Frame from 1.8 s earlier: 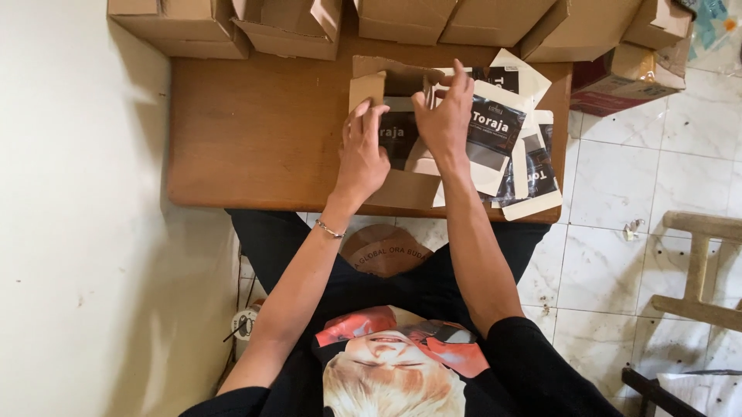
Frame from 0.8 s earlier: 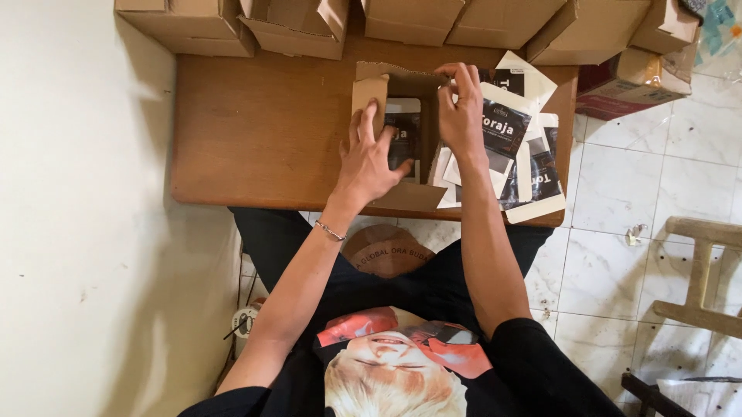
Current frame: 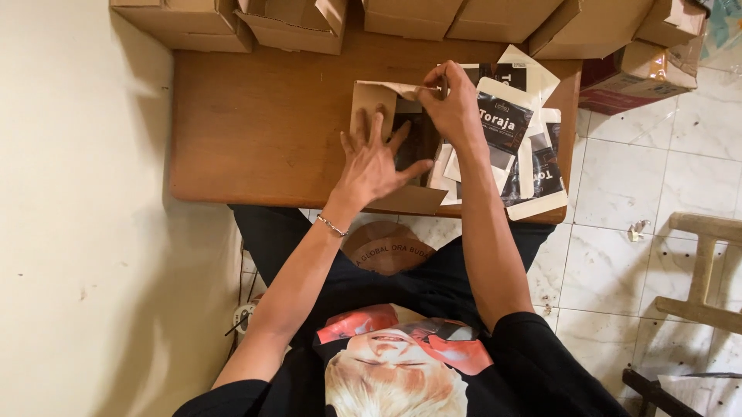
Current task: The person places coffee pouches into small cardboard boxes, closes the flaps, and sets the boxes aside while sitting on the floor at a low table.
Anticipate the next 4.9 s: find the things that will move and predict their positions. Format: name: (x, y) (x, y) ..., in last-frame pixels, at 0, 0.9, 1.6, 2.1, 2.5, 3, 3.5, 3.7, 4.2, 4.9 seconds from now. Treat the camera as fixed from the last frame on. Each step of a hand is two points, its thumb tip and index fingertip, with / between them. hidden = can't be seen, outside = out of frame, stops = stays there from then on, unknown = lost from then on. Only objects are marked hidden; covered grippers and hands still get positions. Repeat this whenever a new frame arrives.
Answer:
left hand: (431, 163)/(407, 123) (399, 183)/(385, 143) (399, 143)/(383, 106) (390, 143)/(362, 106) (376, 142)/(379, 118) (397, 136)/(386, 109) (377, 145)/(373, 118) (376, 141)/(374, 117) stops
right hand: (422, 93)/(430, 86) (391, 114)/(407, 75) (392, 120)/(407, 83) (420, 123)/(418, 103) (397, 165)/(390, 135) (371, 160)/(360, 143) (364, 139)/(354, 114) (368, 142)/(355, 133) stops

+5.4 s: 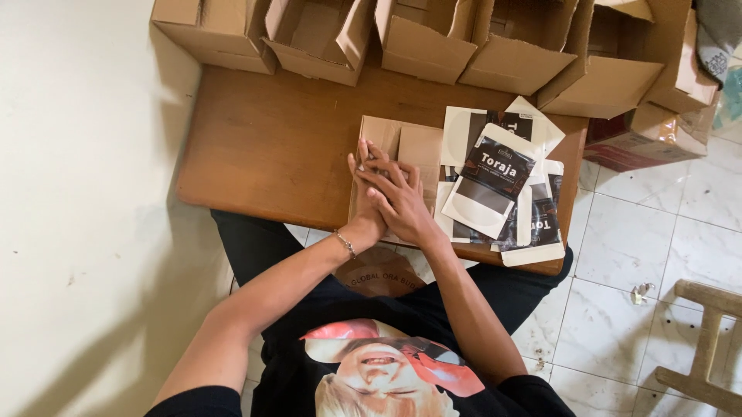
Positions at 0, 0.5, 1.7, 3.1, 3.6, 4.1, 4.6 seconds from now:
small cardboard box: (397, 178) (398, 189) (402, 194) (406, 197) (400, 197) (408, 194) (400, 197)
left hand: (386, 184)/(388, 159) (391, 188)/(384, 166) (394, 188)/(387, 165) (399, 195)/(395, 174) (392, 195)/(387, 172) (416, 200)/(395, 166) (408, 206)/(394, 165)
right hand: (368, 192)/(355, 176) (422, 203)/(433, 170) (408, 314)/(401, 310) (407, 230)/(407, 216) (416, 235)/(420, 218) (359, 274)/(357, 259) (455, 230)/(453, 204)

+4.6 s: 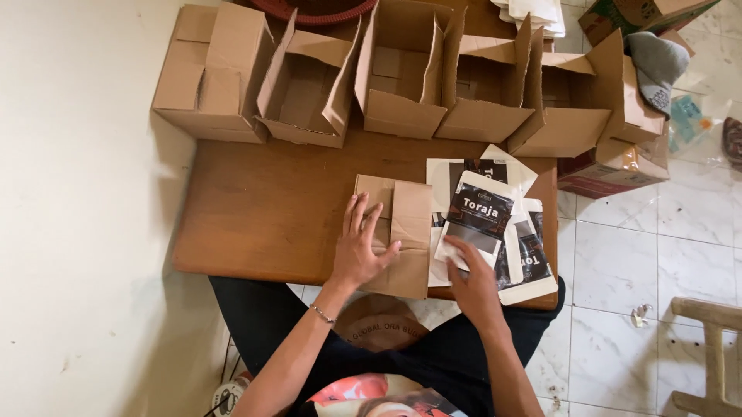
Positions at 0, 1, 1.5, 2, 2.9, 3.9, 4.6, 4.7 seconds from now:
small cardboard box: (391, 235) (395, 221) (391, 217) (322, 221) (251, 206) (225, 188) (207, 189) (207, 189)
left hand: (400, 243)/(382, 206) (382, 233)/(359, 188) (370, 228)/(353, 185) (342, 237)/(306, 202) (298, 226)/(260, 184) (265, 206)/(236, 164) (331, 200)/(319, 162) (390, 223)/(377, 195)
right hand: (446, 262)/(442, 237) (402, 246)/(434, 213) (397, 246)/(426, 211) (342, 272)/(356, 218) (331, 285)/(312, 260) (331, 279)/(314, 256) (428, 273)/(423, 247) (452, 267)/(449, 248)

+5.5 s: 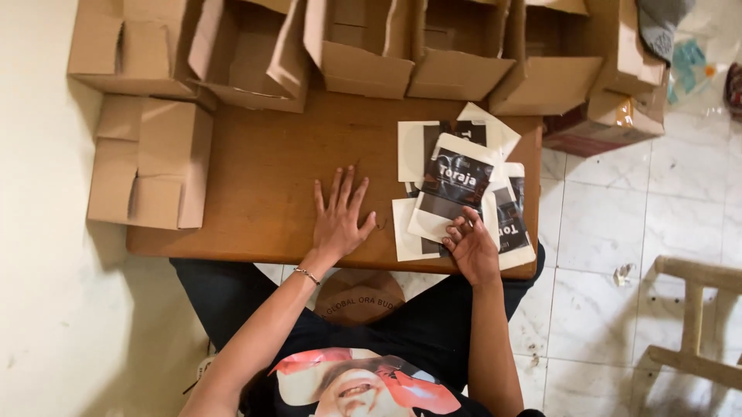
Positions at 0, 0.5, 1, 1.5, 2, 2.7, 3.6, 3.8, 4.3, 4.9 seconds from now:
small cardboard box: (253, 52) (253, 52) (253, 52) (252, 40) (267, 141) (329, 166) (337, 168) (338, 169) (330, 163) (332, 163)
left hand: (373, 211)/(368, 179) (372, 213)/(370, 183) (268, 116)/(259, 64) (266, 121)/(277, 114) (286, 216)/(291, 221) (323, 235)/(325, 236) (325, 230)/(332, 233) (327, 227)/(335, 230) (321, 224)/(336, 226) (320, 227)/(333, 229)
right hand: (480, 223)/(467, 208) (486, 222)/(473, 205) (487, 225)/(473, 206) (482, 223)/(469, 203) (483, 219)/(470, 201) (354, 218)/(370, 173) (368, 203)/(347, 167) (397, 210)/(385, 174) (390, 211)/(388, 175) (369, 195)/(374, 153)

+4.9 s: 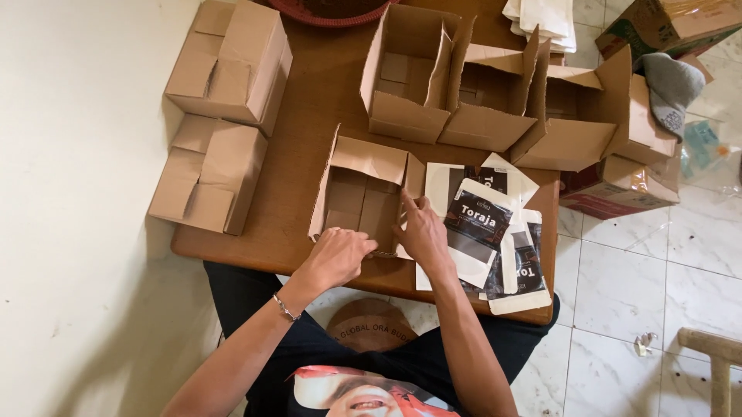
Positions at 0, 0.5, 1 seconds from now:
left hand: (350, 252)/(361, 255) (356, 263)/(372, 256) (378, 298)/(379, 250)

